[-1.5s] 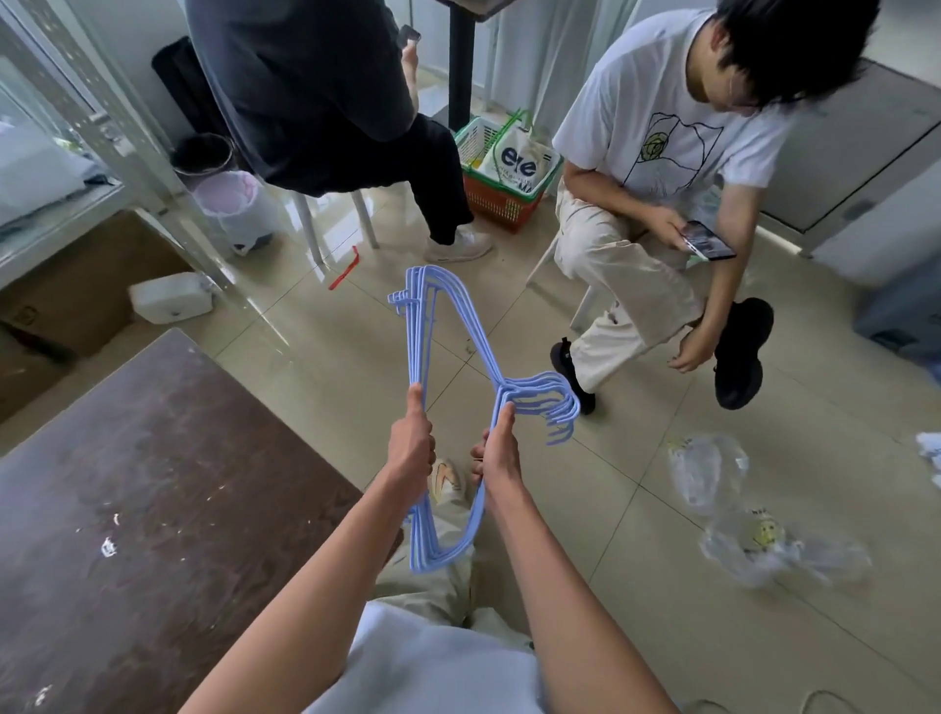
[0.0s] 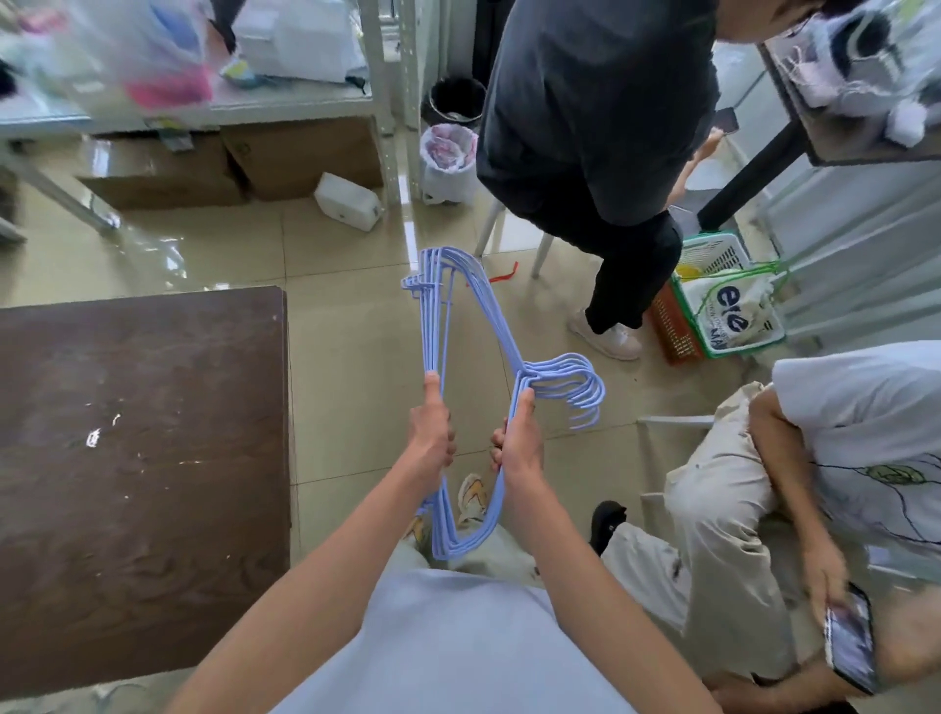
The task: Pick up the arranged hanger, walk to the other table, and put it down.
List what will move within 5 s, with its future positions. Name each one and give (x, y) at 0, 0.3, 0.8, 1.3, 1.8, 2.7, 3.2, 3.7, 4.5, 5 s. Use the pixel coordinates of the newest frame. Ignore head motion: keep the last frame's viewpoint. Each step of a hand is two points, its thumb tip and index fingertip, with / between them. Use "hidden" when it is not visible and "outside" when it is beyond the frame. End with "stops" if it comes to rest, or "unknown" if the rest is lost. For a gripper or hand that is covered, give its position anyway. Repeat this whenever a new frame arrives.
bunch of light blue plastic hangers: (478, 386) (479, 350) (424, 279) (382, 205) (347, 126) (253, 53) (187, 35) outside outside outside
left hand: (434, 368)/(438, 417) (436, 341)/(447, 385) (383, 275)/(402, 317) (339, 201)/(358, 242) (303, 120)/(327, 162) (212, 60)/(240, 92) (144, 42)/(182, 73) (72, 7)/(111, 33) outside outside
right hand: (528, 388)/(509, 428) (527, 351)/(514, 393) (472, 271)/(468, 310) (429, 201)/(425, 237) (388, 120)/(388, 158) (289, 38)/(291, 70) (216, 14)/(225, 53) outside/(161, 10) outside outside

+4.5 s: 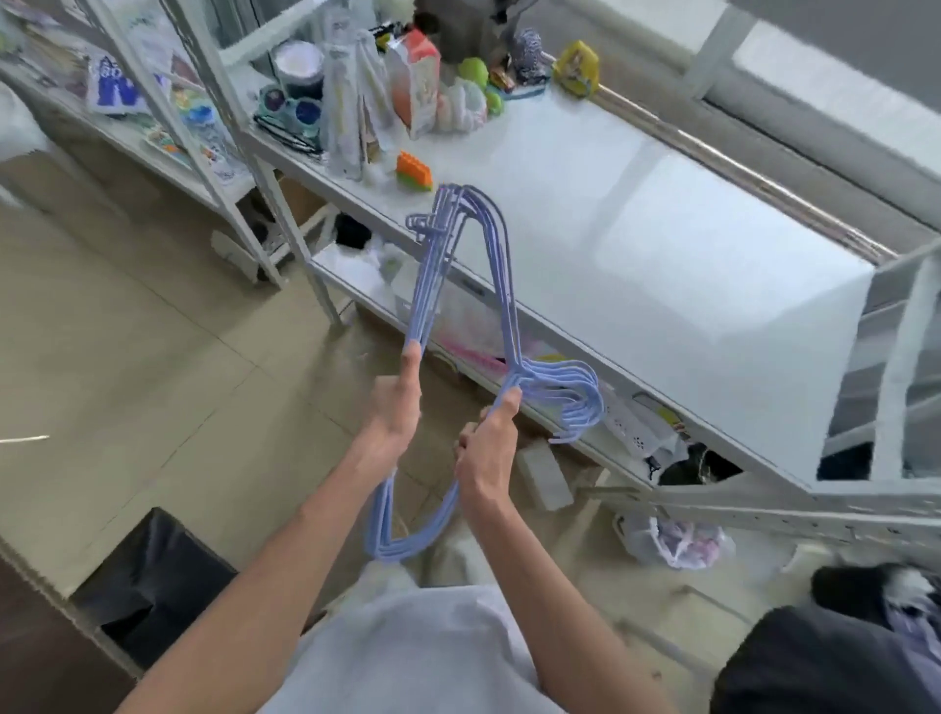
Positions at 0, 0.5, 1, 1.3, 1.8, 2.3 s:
bunch of light blue plastic hangers: (463, 368) (565, 308) (567, 258) (567, 211) (572, 218) (574, 224)
left hand: (420, 337)/(404, 395) (533, 264)/(508, 316) (538, 219)/(517, 267) (541, 170)/(525, 222) (563, 183)/(534, 220) (537, 210)/(532, 210)
right hand: (512, 387)/(487, 428) (615, 325)/(569, 349) (612, 278)/(565, 304) (609, 231)/(559, 254) (611, 214)/(580, 257) (600, 236)/(601, 259)

